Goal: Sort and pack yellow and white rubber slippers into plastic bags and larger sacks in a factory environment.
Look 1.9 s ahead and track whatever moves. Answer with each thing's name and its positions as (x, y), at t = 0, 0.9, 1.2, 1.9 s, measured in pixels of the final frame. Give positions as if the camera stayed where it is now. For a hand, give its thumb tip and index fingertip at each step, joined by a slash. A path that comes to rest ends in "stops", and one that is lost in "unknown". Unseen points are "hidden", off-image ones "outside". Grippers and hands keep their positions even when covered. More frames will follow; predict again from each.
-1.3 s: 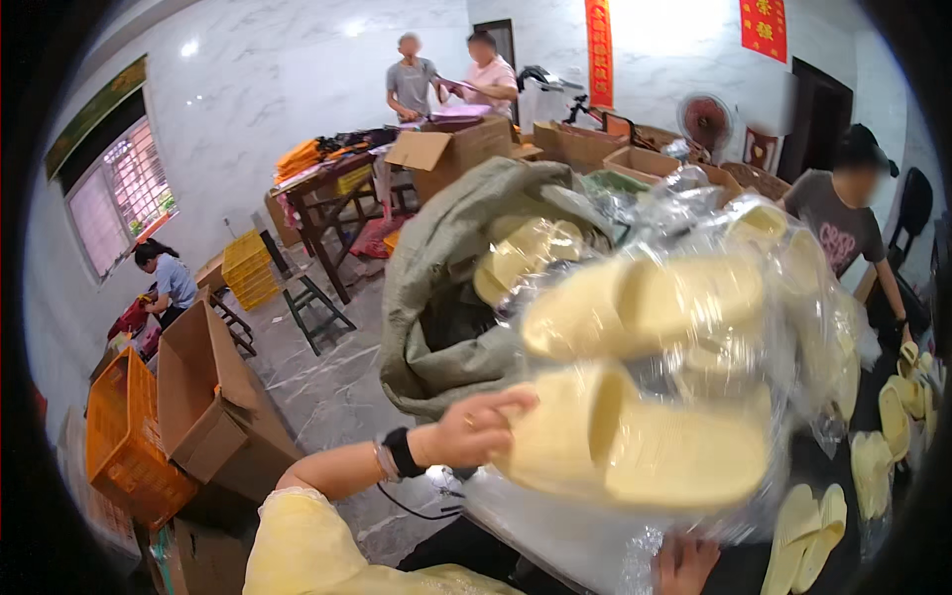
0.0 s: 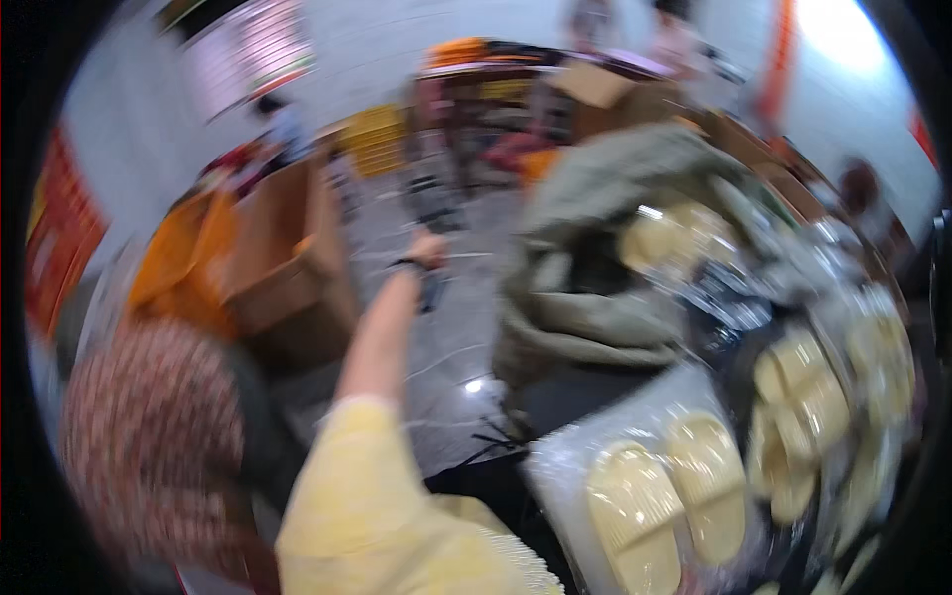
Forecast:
pair of yellow slippers in a clear plastic bag: (665, 498) (665, 498) (681, 509) (676, 510)
left hand: (448, 237)/(454, 244) (557, 298)/(559, 276) (596, 494)/(621, 466) (582, 459)/(577, 455)
right hand: (652, 495)/(662, 468) (684, 527)/(716, 508) (657, 592)/(681, 578) outside

